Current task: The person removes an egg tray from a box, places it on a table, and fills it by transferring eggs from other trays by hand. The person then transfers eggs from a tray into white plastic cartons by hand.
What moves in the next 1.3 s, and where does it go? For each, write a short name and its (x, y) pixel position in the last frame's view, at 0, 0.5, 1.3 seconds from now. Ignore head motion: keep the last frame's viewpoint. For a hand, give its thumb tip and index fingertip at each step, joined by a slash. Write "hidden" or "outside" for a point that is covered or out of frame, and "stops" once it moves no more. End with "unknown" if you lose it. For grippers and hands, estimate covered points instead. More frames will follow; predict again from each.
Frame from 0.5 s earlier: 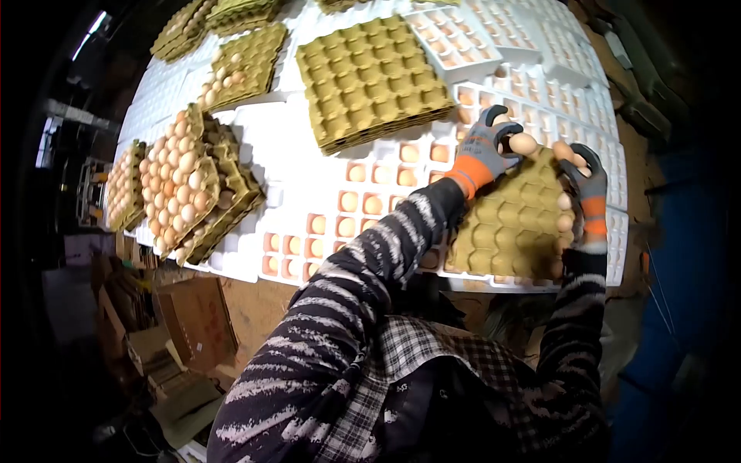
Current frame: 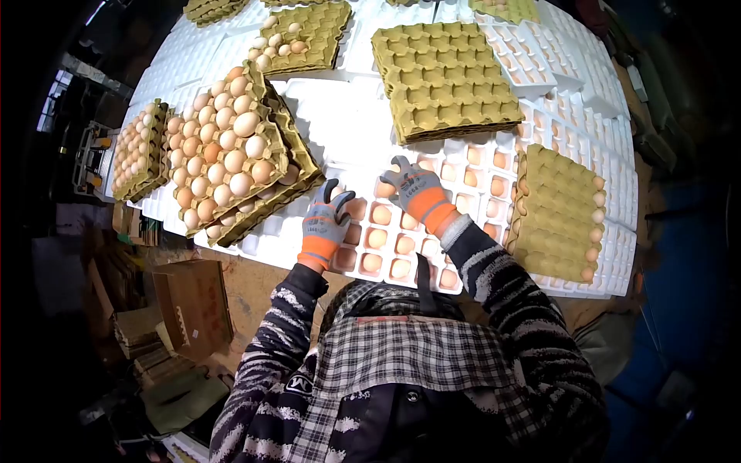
brown egg: (596, 235) (596, 235) (614, 249)
left hand: (346, 214)/(352, 192) (351, 189)/(350, 161) (593, 223)/(606, 205)
right hand: (391, 194)/(385, 176) (353, 173)/(350, 145) (617, 252)/(620, 248)

